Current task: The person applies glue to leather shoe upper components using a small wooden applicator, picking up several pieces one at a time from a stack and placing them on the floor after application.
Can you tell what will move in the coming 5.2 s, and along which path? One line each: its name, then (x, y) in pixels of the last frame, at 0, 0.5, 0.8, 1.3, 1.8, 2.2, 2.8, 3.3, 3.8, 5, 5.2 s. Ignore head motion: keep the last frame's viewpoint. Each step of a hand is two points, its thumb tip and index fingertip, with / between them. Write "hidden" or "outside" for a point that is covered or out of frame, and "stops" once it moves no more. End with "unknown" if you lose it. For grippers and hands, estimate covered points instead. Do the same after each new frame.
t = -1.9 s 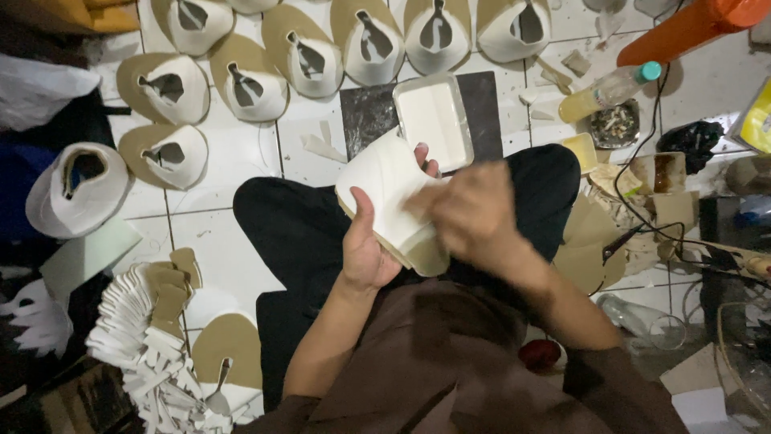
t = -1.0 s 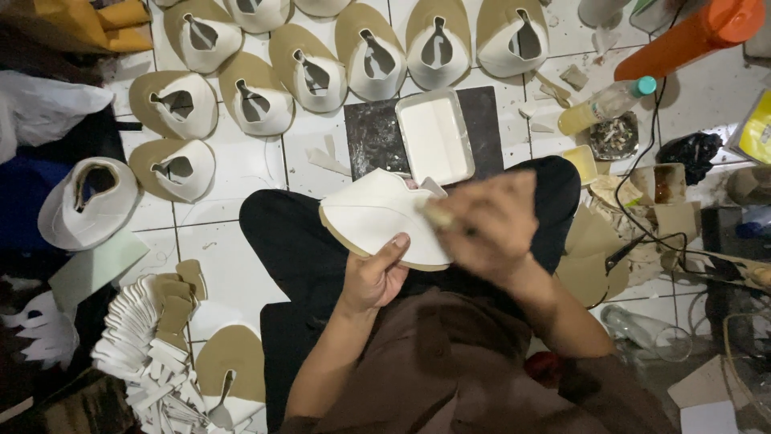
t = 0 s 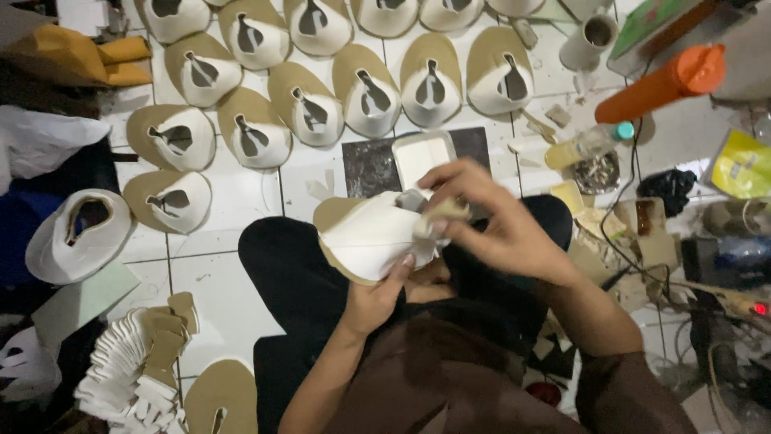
white and tan shoe upper: (373, 235) outside outside outside hidden hidden hidden hidden hidden hidden hidden
white and tan shoe upper: (167, 200) (167, 200) (167, 200) (167, 200) (167, 200) (167, 200) (167, 204) (196, 267) (338, 324) (325, 319) (349, 329)
small rolled beige glue applicator: (441, 217) outside outside outside (560, 176) (515, 152) (512, 170) stops
left hand: (406, 260)/(412, 232) (372, 153)/(353, 132) (266, 199)/(262, 195) (233, 223)/(255, 242) (216, 272)/(207, 276) (181, 302)/(215, 287) (195, 218)/(189, 209) (166, 261)/(164, 256) (293, 387)/(254, 277) (310, 310)/(304, 257) (306, 271)/(327, 262)
right hand: (430, 220)/(428, 210) outside outside outside (547, 168)/(552, 169) (513, 156)/(518, 158) (548, 168)/(533, 174) (520, 199)/(522, 191) (369, 285)/(369, 245) (416, 309)/(406, 303) (409, 255)/(395, 262)

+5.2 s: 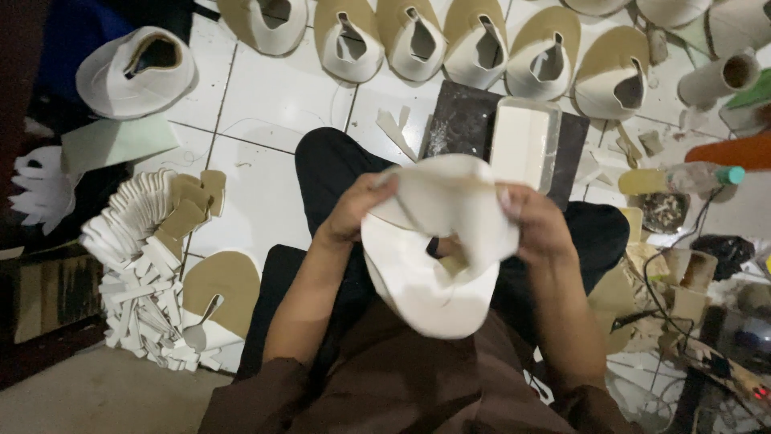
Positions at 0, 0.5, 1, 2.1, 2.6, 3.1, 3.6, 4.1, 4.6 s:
white and tan shoe upper: (438, 241) (426, 213) (382, 216) (258, 114) (257, 123) stops
small rolled beige glue applicator: (600, 166) (600, 166) (600, 166) (600, 166) (600, 166) (608, 162) (650, 221) (573, 196) (590, 207)
left hand: (391, 176)/(414, 176) (373, 179)/(386, 184) (339, 166)/(374, 169) (227, 127)/(235, 122) (204, 268)/(193, 260) (248, 257)/(237, 247) (558, 231)/(588, 188) (523, 195)/(521, 181) (539, 196)/(534, 194)
right hand: (501, 200)/(481, 203) (539, 180)/(494, 162) (488, 194)/(440, 185) (477, 211)/(464, 206) (612, 179)/(616, 176) (598, 165)/(606, 167) (582, 225)/(594, 195) (587, 255)/(597, 185) (536, 238)/(564, 209)

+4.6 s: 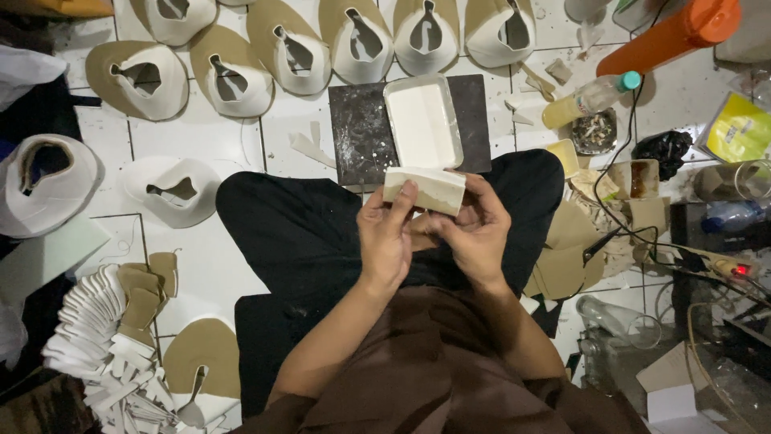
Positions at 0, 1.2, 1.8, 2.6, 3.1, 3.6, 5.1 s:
white and tan shoe upper: (201, 374) (201, 374) (201, 374) (201, 374) (201, 379) (241, 167) (350, 181)
small rolled beige glue applicator: (424, 190) (407, 186) (472, 169) (446, 123) (460, 137) (442, 127) (435, 137)
left hand: (415, 182)/(413, 180) (430, 195)/(429, 184) (259, 273)/(246, 267) (195, 410)/(191, 415) (183, 412)/(175, 425) (198, 203)/(201, 190) (326, 209)/(335, 180)
right hand: (436, 219)/(455, 180) (435, 193)/(437, 172) (507, 145)/(517, 129) (456, 121)/(459, 110) (455, 136)/(465, 125) (437, 138)/(447, 119) (434, 141)/(433, 129)

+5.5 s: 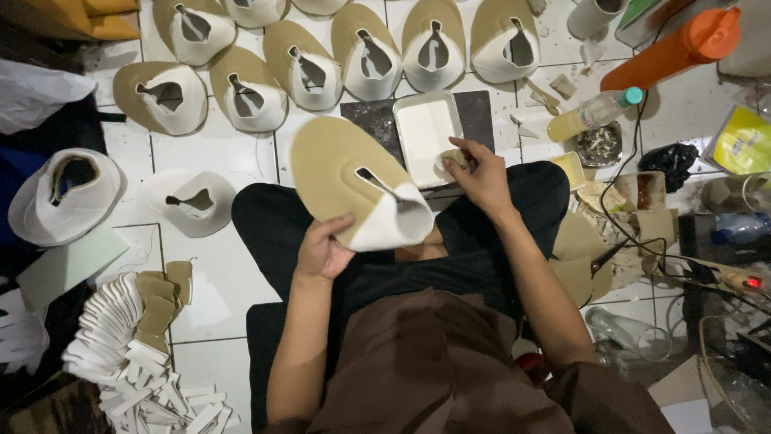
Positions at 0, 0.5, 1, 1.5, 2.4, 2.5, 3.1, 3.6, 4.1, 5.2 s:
white and tan shoe upper: (359, 184) (352, 184) (358, 181) (353, 181) (367, 191) (363, 186) (362, 190) (367, 203) (363, 202) (366, 193)
small rolled beige glue applicator: (452, 159) (454, 161) (410, 196) (392, 221) (426, 181) (418, 182) (432, 150) (430, 135) (449, 178) (407, 186)
left hand: (346, 212)/(349, 184) (372, 203)/(362, 185) (373, 191)/(372, 171) (367, 188)/(372, 171) (377, 202)/(377, 181) (375, 199)/(377, 179) (361, 201)/(366, 183) (339, 208)/(346, 193) (373, 219)/(356, 178) (392, 238)/(396, 199)
right hand: (449, 163)/(450, 144) (444, 162)/(446, 152) (406, 199)/(405, 188) (396, 226)/(392, 220) (423, 182)/(420, 173) (418, 195)/(414, 186) (430, 157)/(433, 148) (431, 136)/(432, 129) (449, 181)/(454, 172) (413, 200)/(403, 192)

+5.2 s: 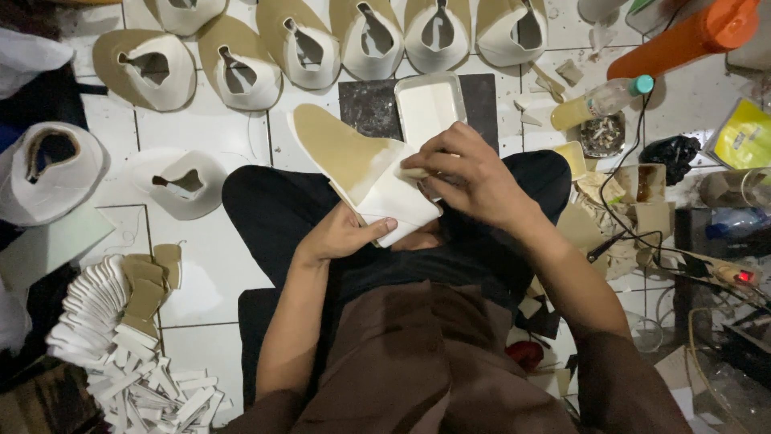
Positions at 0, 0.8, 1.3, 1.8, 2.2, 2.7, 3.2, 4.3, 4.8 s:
white and tan shoe upper: (366, 177) (353, 173) (349, 174) (349, 183) (358, 191) (382, 210) (385, 209) (389, 217) (399, 223)
small rolled beige glue applicator: (412, 171) (445, 170) (407, 199) (430, 173) (424, 176) (436, 209) (422, 202) (440, 225) (436, 227)
left hand: (393, 224)/(398, 184) (402, 203)/(396, 173) (408, 214)/(413, 191) (418, 217)/(420, 199) (409, 233)/(413, 202) (403, 242)/(412, 205) (393, 223)/(397, 197) (403, 224)/(405, 203) (409, 236)/(417, 219)
right hand: (418, 186)/(407, 178) (433, 171)/(440, 167) (409, 196)/(417, 201) (419, 188)/(424, 186) (418, 181)/(421, 172) (434, 208)/(428, 205) (435, 207)/(420, 198) (442, 225)/(444, 222) (437, 230)/(432, 219)

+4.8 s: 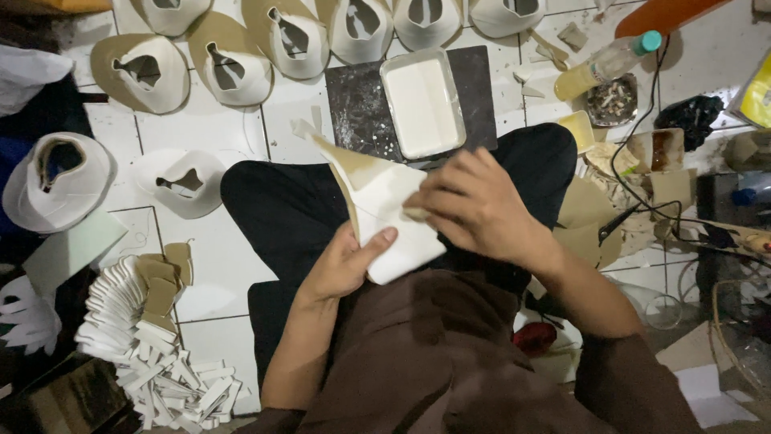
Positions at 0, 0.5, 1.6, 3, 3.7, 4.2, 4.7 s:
white and tan shoe upper: (383, 211) (368, 200) (326, 182) (384, 179) (376, 176) (388, 191) (374, 183)
small rolled beige glue applicator: (417, 212) (416, 241) (438, 107) (412, 153) (402, 203) (421, 145) (429, 167)
left hand: (393, 224)/(402, 206) (379, 226)/(385, 194) (337, 206)/(335, 149) (354, 167)/(388, 142) (334, 162)/(382, 132) (375, 191)/(396, 163) (357, 180)/(373, 145)
right hand: (418, 216)/(412, 205) (423, 237)/(415, 234) (433, 114)/(437, 106) (415, 170)/(414, 160) (403, 207)/(406, 200) (414, 145)/(418, 135) (427, 159)/(437, 156)

